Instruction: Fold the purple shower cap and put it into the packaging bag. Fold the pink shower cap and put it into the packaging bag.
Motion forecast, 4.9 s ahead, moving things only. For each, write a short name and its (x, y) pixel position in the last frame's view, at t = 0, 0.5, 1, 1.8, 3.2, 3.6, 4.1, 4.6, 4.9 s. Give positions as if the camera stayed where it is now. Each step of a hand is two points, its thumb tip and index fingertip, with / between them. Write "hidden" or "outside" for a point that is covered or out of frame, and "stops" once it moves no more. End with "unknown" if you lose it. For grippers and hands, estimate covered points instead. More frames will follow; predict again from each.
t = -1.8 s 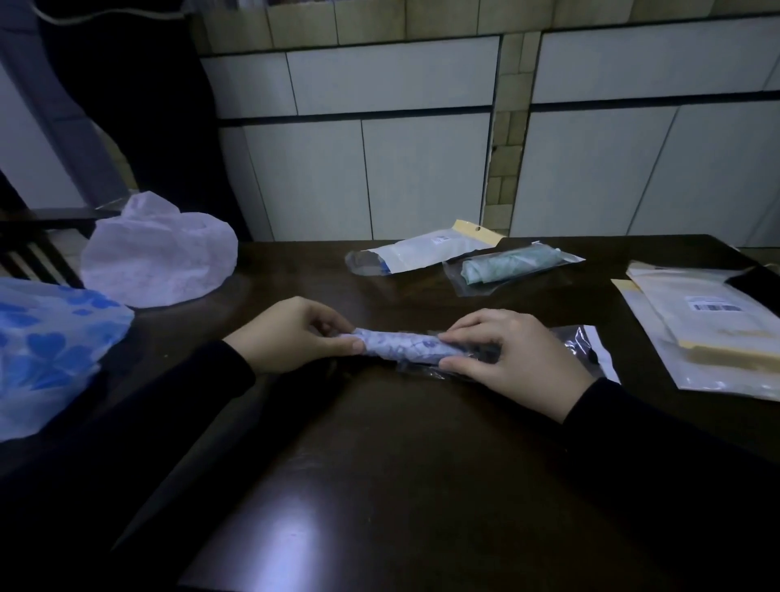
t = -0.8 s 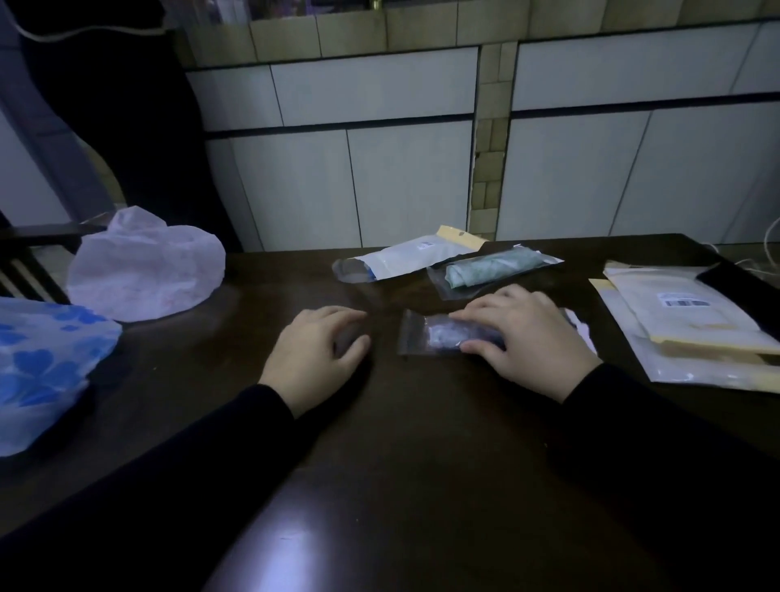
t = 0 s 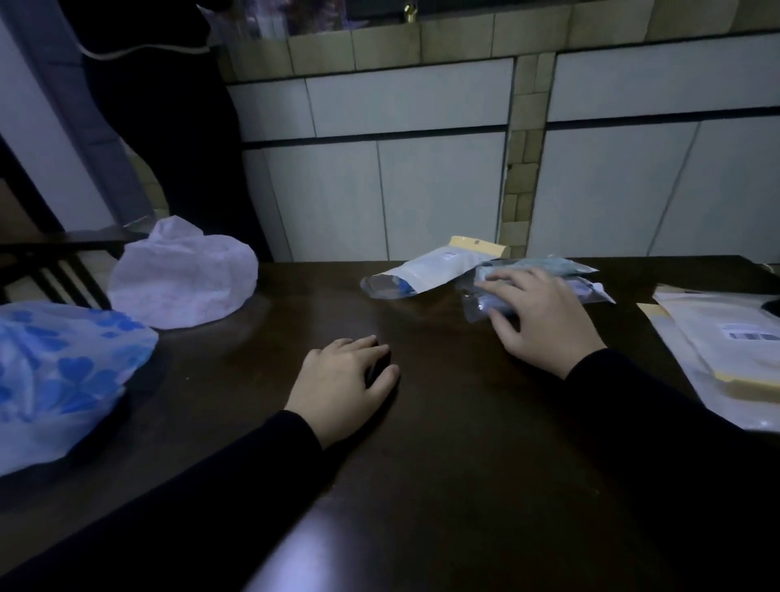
pink shower cap: (183, 276) (183, 276) (180, 272) (258, 284) (337, 336) (359, 363) (339, 402) (364, 418) (362, 429)
left hand: (397, 362)/(392, 337) (249, 311)/(247, 290) (232, 303)/(214, 309) (226, 285)/(226, 298) (295, 215)/(294, 244) (282, 288)/(274, 287) (302, 261)/(301, 283) (313, 299)/(311, 285) (359, 386)/(341, 340)
right hand: (491, 312)/(480, 284) (285, 311)/(272, 293) (262, 287)/(226, 255) (274, 278)/(291, 286) (374, 245)/(373, 283) (411, 264)/(405, 274) (393, 299)/(409, 320) (421, 282)/(420, 274) (383, 390)/(396, 329)

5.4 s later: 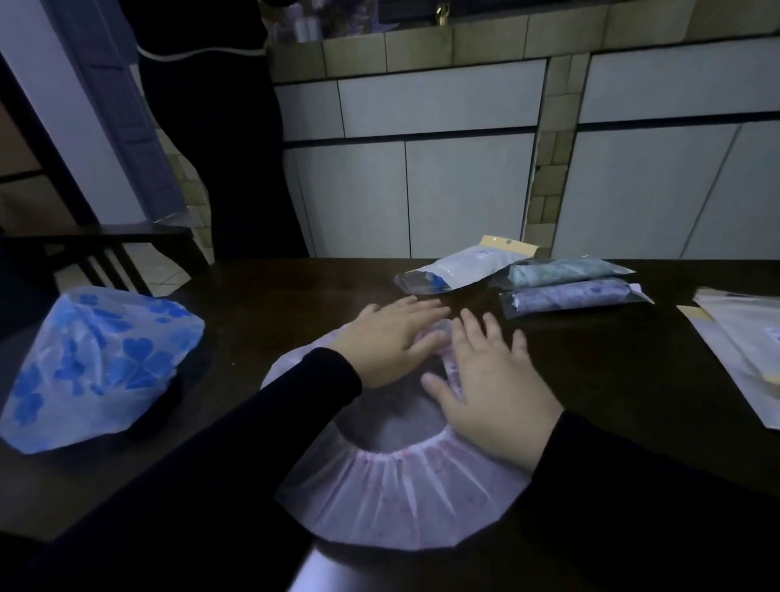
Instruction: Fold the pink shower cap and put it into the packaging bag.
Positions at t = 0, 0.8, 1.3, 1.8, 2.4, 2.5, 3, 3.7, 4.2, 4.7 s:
pink shower cap: (400, 433) (406, 412) (408, 403) (413, 410) (408, 358) (415, 352) (409, 363) (401, 358) (400, 356) (396, 361)
left hand: (445, 332)/(451, 306) (430, 440)/(370, 333) (372, 441)/(351, 349) (305, 512)/(338, 438) (319, 385)/(326, 400) (330, 409)/(336, 395) (329, 355)/(316, 375) (407, 370)/(378, 326) (396, 353)/(375, 320) (369, 376)/(362, 336)
right hand: (421, 370)/(449, 309) (410, 403)/(434, 334) (428, 422)/(417, 357) (506, 431)/(498, 413) (495, 398)/(486, 383) (500, 360)/(501, 371) (480, 339)/(490, 338) (409, 365)/(403, 327) (415, 349)/(411, 319) (430, 354)/(418, 325)

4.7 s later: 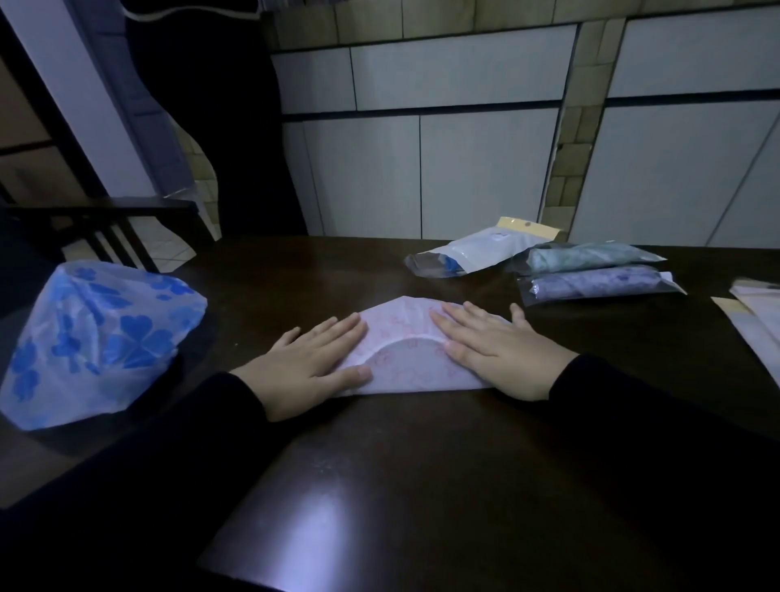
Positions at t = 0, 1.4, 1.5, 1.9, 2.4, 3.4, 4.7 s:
pink shower cap: (406, 348) (388, 388) (387, 388) (385, 374) (388, 371) (387, 356) (393, 350)
left hand: (378, 364)/(370, 320) (371, 502)/(391, 452) (369, 509)/(393, 452) (376, 453)/(382, 445) (382, 427)/(371, 430) (361, 402)/(362, 411) (369, 404)/(372, 401)
right hand: (442, 341)/(430, 310) (423, 492)/(423, 474) (419, 479)/(422, 469) (426, 465)/(439, 443) (430, 433)/(451, 435) (433, 391)/(439, 400) (433, 404)/(427, 393)

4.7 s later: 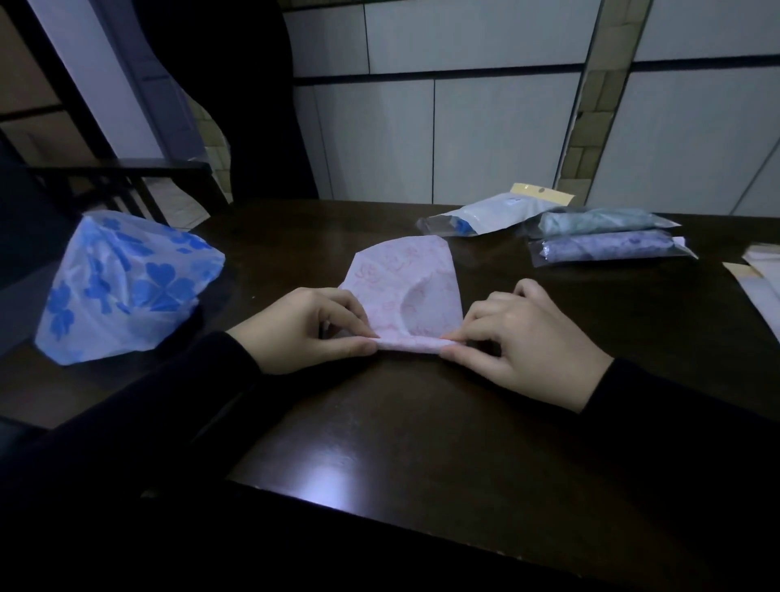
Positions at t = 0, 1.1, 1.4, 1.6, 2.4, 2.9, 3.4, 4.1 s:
pink shower cap: (405, 299) (408, 300) (408, 302) (410, 306) (411, 301) (417, 317) (420, 308) (420, 307)
left hand: (381, 348)/(383, 347) (385, 356)/(390, 339) (379, 339)/(379, 343) (382, 334)/(378, 332) (378, 349)/(381, 331) (381, 338)/(372, 347) (379, 327)/(381, 320) (385, 342)/(389, 327)
right hand: (441, 347)/(435, 343) (442, 353)/(436, 330) (445, 327)/(441, 337) (442, 322)/(439, 330) (438, 334)/(428, 310) (448, 329)/(440, 333) (450, 313)/(446, 307) (451, 339)/(450, 327)

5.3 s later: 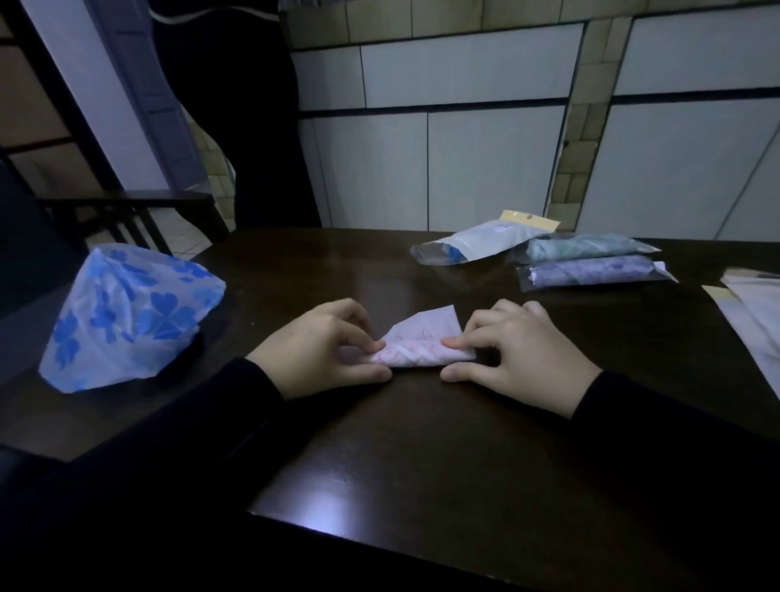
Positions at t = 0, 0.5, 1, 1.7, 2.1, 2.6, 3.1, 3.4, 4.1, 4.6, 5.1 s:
pink shower cap: (420, 342) (415, 375) (412, 366) (423, 369) (421, 358) (432, 353) (447, 347) (463, 339) (621, 307) (541, 284) (459, 284)
white packaging bag with yellow header: (756, 299) (756, 299) (756, 299) (756, 299) (756, 299) (756, 299) (756, 299) (756, 299) outside outside (612, 356)
left hand: (393, 373)/(381, 355) (385, 379)/(379, 382) (389, 364)/(396, 343) (402, 372)/(403, 361) (399, 353)/(407, 346) (425, 371)/(420, 337) (437, 365)/(440, 334) (450, 348)/(457, 328) (607, 322)/(606, 308) (531, 299)/(495, 308) (456, 297)/(440, 279)
right hand: (437, 367)/(434, 333) (443, 371)/(453, 387) (445, 349)/(450, 345) (444, 368)/(441, 368) (448, 346)/(437, 336) (443, 353)/(438, 341) (451, 345)/(444, 330) (477, 339)/(468, 307) outside (692, 357)/(663, 347) (559, 325)/(564, 341)

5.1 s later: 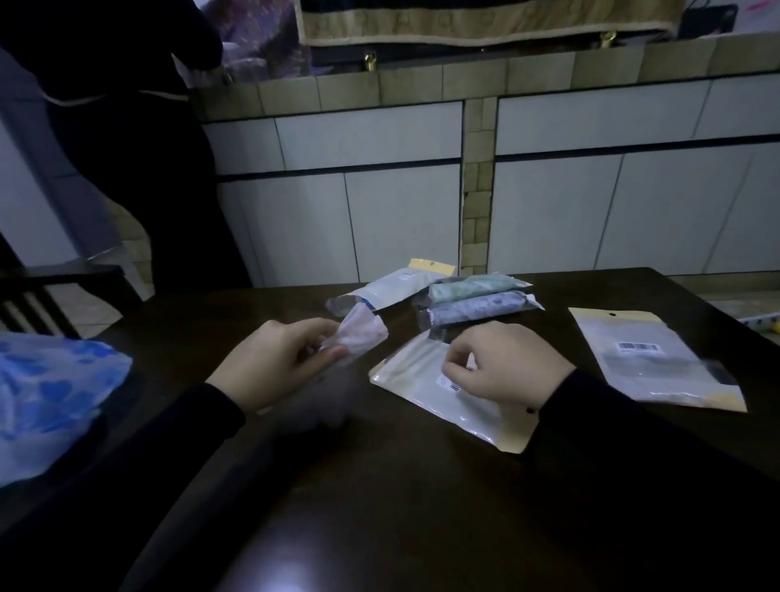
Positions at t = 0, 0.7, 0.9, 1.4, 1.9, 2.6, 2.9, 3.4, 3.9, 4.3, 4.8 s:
pink shower cap: (353, 336) (345, 388) (315, 378) (308, 394) (298, 407) (324, 407) (310, 397) (327, 391) (332, 390) hidden hidden
white packaging bag with yellow header: (448, 388) (406, 384) (415, 394) (441, 383) (424, 380) (411, 380) (417, 382) (409, 383) (411, 382) (418, 370) (418, 338)
left hand: (347, 349)/(339, 333) (364, 370)/(375, 359) (337, 356)/(350, 346) (334, 372)/(345, 363) (315, 389)/(329, 385) (348, 391)/(354, 384) (291, 398)/(287, 387) (323, 388)/(315, 385) (332, 383)/(325, 389) (308, 361)/(304, 344) (314, 374)/(306, 354)
right hand: (442, 361)/(451, 374) (440, 417)/(375, 405) (382, 394)/(393, 398) (359, 411)/(373, 368) (375, 392)/(375, 379) (365, 398)/(362, 374) (364, 396)/(363, 373) (378, 385)/(367, 361) (379, 388)/(368, 363) (393, 367)/(388, 347) (391, 334)/(390, 321)

